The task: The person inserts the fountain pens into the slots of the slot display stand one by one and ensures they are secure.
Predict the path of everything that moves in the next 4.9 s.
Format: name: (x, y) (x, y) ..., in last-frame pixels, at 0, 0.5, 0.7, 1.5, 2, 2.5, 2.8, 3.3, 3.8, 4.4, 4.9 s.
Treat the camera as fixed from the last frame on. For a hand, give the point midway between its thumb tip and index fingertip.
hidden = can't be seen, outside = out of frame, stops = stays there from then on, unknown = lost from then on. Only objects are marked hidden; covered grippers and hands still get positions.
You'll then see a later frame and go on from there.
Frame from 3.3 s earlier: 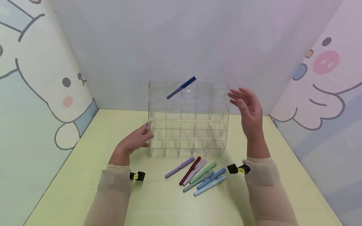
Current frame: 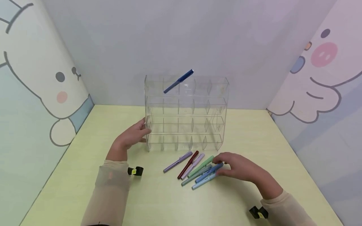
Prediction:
pale blue fountain pen: (207, 180) (208, 179) (208, 179) (208, 180) (209, 181) (210, 182) (207, 181) (206, 180) (204, 176) (208, 166) (206, 154)
right hand: (216, 171) (218, 178) (219, 177) (221, 173) (221, 174) (221, 173) (222, 177) (219, 178) (217, 171) (215, 152) (215, 142)

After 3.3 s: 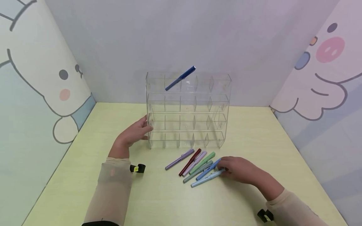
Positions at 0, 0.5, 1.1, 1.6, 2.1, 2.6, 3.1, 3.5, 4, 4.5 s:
pale blue fountain pen: (208, 178) (206, 173) (210, 164) (208, 151) (209, 141) (210, 133) (211, 123) (214, 112) (220, 93) (222, 77)
right hand: (221, 176) (219, 169) (216, 150) (217, 139) (219, 131) (220, 124) (221, 113) (226, 102) (232, 82) (235, 66)

